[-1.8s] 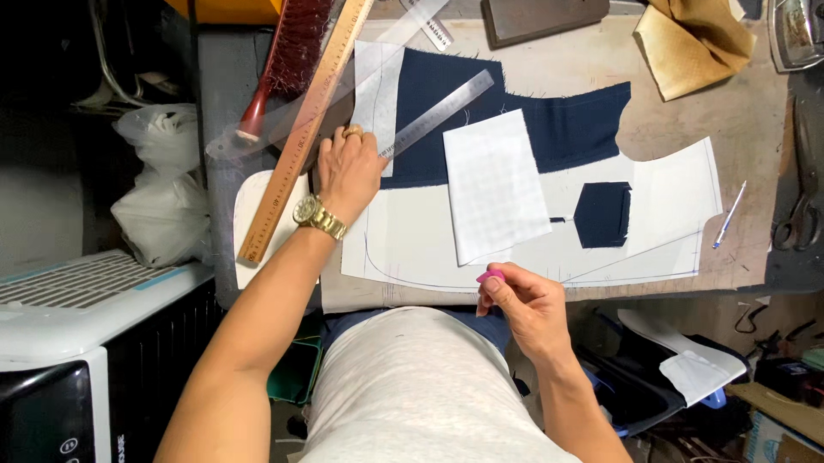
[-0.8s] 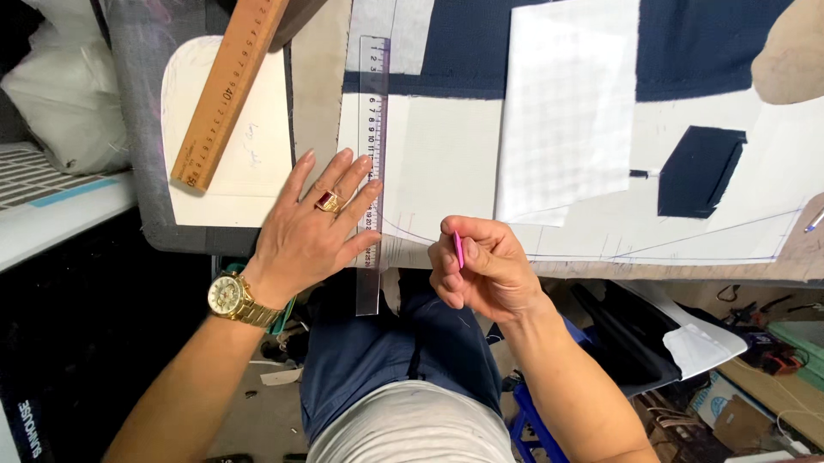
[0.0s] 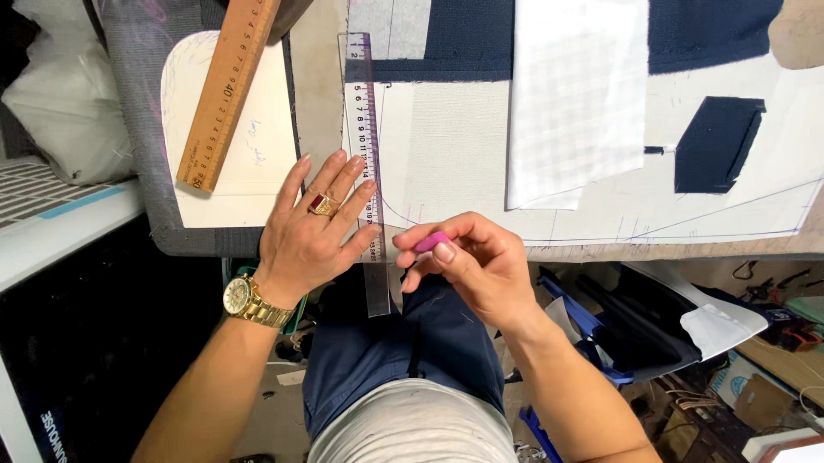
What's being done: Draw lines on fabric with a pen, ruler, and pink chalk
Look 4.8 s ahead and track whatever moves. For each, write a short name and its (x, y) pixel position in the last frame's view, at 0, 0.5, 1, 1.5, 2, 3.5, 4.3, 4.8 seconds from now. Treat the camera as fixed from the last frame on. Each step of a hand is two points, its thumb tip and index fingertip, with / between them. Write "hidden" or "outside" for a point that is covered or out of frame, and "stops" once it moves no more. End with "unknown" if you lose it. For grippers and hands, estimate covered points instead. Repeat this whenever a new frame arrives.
pink tailor's chalk: (431, 242) (450, 249) (439, 222) (435, 207) (423, 198) (419, 185) (388, 165) (376, 148)
left hand: (381, 224)/(378, 180) (380, 223)/(377, 182) (377, 220)/(369, 167) (372, 217)/(364, 164) stops
right hand: (435, 250)/(425, 246) (429, 260)/(431, 258) (442, 227)/(428, 232) (435, 225)/(432, 199) (422, 212)/(415, 194) (423, 188)/(423, 189) (391, 168)/(393, 170) (376, 149)/(380, 156)

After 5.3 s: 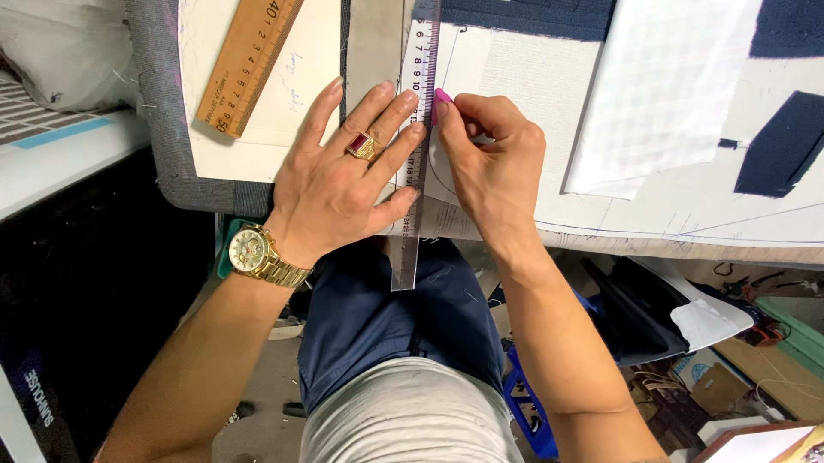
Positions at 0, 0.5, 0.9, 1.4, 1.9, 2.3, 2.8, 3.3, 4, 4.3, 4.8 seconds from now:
clear plastic ruler: (415, 129) (415, 132) (395, 125) stops
pink tailor's chalk: (440, 103) (441, 148) (493, 167) (440, 142) (432, 135) (433, 134) (431, 136) (431, 140) (429, 146) (429, 150) (428, 157)
left hand: (417, 181)/(421, 123) (417, 178)/(425, 122) (407, 152)/(411, 134) (416, 144)/(431, 101) stops
right hand: (443, 106)/(441, 117) (446, 150)/(443, 160) (492, 183)/(501, 161) (441, 147)/(442, 139) (434, 137)/(435, 140) (435, 134)/(438, 137) (434, 134)/(436, 140) (435, 139)/(435, 144) (433, 146)/(434, 149) (429, 150)/(431, 154) (428, 159)/(428, 162)

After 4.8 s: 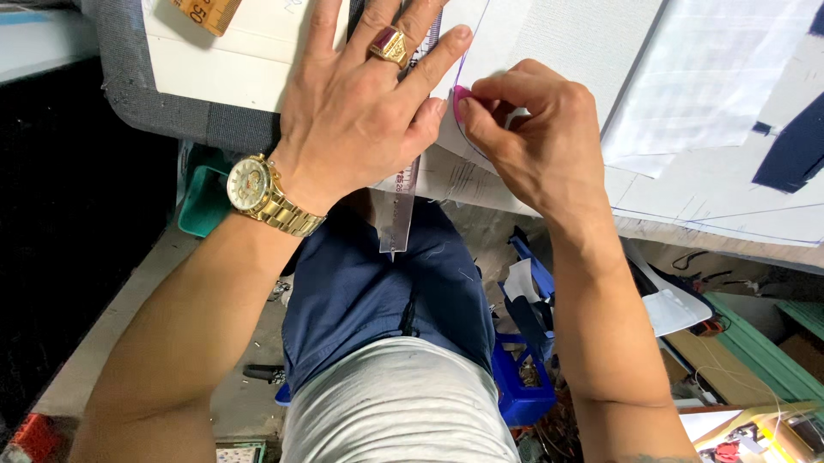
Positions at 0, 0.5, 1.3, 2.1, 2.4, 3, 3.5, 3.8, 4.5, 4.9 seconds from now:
clear plastic ruler: (422, 54) (420, 54) (419, 51) (417, 54) (416, 55) (404, 58) (401, 89) (393, 147) (455, 171) (469, 164)
pink tailor's chalk: (460, 100) (460, 109) (462, 120) (471, 132) (473, 136) (554, 212) (653, 229) (669, 221) (584, 143) (559, 150)
left hand: (441, 90)/(472, 28) (441, 88)/(470, 27) (445, 88)/(468, 27) (435, 85)/(469, 24) (435, 83)/(469, 25) (414, 76)/(359, 86) (398, 112)/(383, 135) (408, 169)/(375, 164) (470, 188)/(450, 179) (477, 181)/(459, 171)
right hand: (460, 103)/(458, 107) (461, 113)/(460, 116) (460, 127)/(464, 130) (468, 142)/(467, 133) (471, 147)/(471, 136) (563, 218)/(555, 207) (669, 231)/(648, 231) (678, 219)/(667, 226) (602, 143)/(576, 132) (566, 157)/(552, 153)

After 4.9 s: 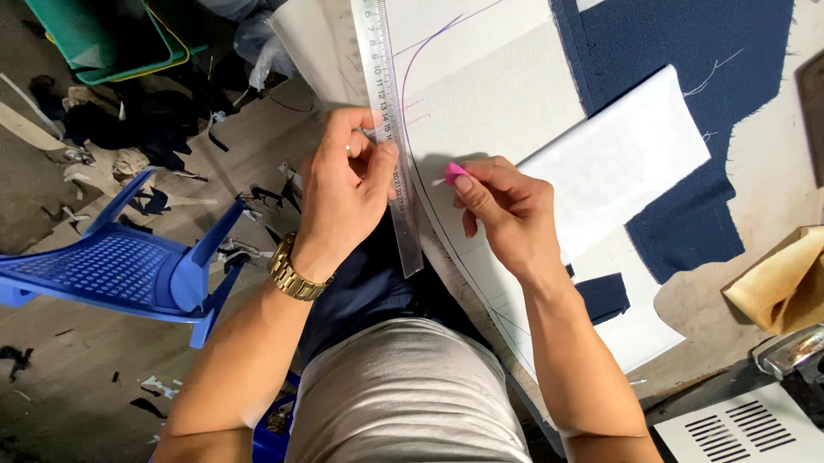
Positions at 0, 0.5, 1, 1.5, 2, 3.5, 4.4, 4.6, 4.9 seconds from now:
clear plastic ruler: (388, 125) (391, 126) (389, 124) (389, 122) (385, 132) (392, 148) (395, 153) (396, 155) (397, 165)
pink tailor's chalk: (455, 172) (443, 160) (409, 120) (407, 113) (428, 147) (426, 156) (412, 143) (418, 162) (429, 172)
left hand: (384, 144)/(377, 124) (384, 143)/(379, 125) (381, 141)/(376, 123) (380, 144)/(376, 126) (388, 161)/(376, 150) (396, 183)/(386, 173) (396, 183)/(389, 171) (399, 181)/(389, 172) (403, 198)/(394, 193)
right hand: (456, 179)/(448, 173) (444, 164)/(445, 163) (415, 123)/(415, 118) (415, 122)/(412, 118) (432, 154)/(430, 149) (431, 164)/(428, 158) (422, 151)/(416, 146) (427, 171)/(423, 170) (436, 181)/(431, 177)

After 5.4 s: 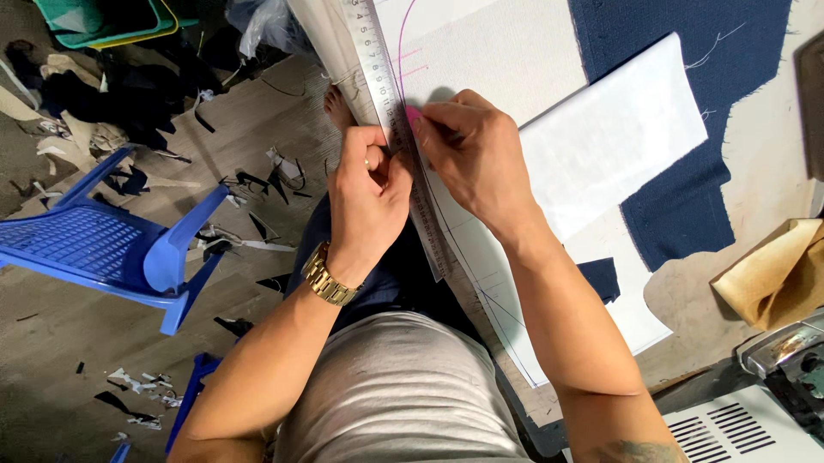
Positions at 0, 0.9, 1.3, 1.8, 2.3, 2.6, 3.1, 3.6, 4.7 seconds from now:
clear plastic ruler: (391, 122) (389, 136) (395, 139) (397, 141) (397, 144) (398, 145) (407, 175) (411, 180) (413, 187)
pink tailor's chalk: (413, 116) (439, 157) (421, 135) (416, 133) (417, 140) (442, 196) (449, 213) (471, 279) (478, 233)
left hand: (394, 159)/(386, 147) (401, 172)/(390, 166) (399, 177)/(391, 167) (400, 176)/(391, 170) (403, 174)/(394, 172) (404, 177)/(393, 175) (414, 205)/(405, 199) stops
right hand: (421, 122)/(414, 115) (442, 163)/(437, 158) (430, 144)/(423, 141) (425, 142)/(417, 141) (427, 150)/(423, 152) (449, 208)/(446, 203) (462, 215)/(456, 214) (465, 292)/(466, 289) (474, 242)/(472, 231)

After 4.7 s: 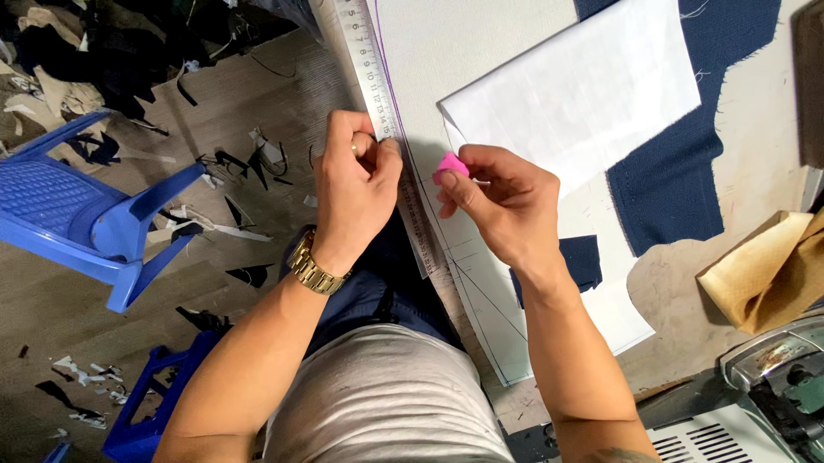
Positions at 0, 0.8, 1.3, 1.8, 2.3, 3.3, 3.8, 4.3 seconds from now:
clear plastic ruler: (385, 122) (386, 130) (389, 132) (387, 129) (387, 130) (393, 143) (394, 145) (407, 187)
pink tailor's chalk: (451, 167) (433, 113) (407, 99) (398, 98) (421, 141) (405, 122) (417, 156) (477, 210)
left hand: (384, 142)/(373, 132) (386, 150)/(378, 142) (384, 154)/(376, 146) (385, 154)/(377, 142) (386, 154)/(376, 144) (394, 173)/(386, 167) (396, 169)/(386, 163) (413, 214)/(402, 207)
right hand: (445, 177)/(445, 166) (435, 118)/(424, 114) (406, 107)/(404, 123) (402, 102)/(415, 133) (425, 151)/(423, 147) (410, 127)/(425, 155) (420, 169)/(417, 167) (479, 216)/(476, 210)

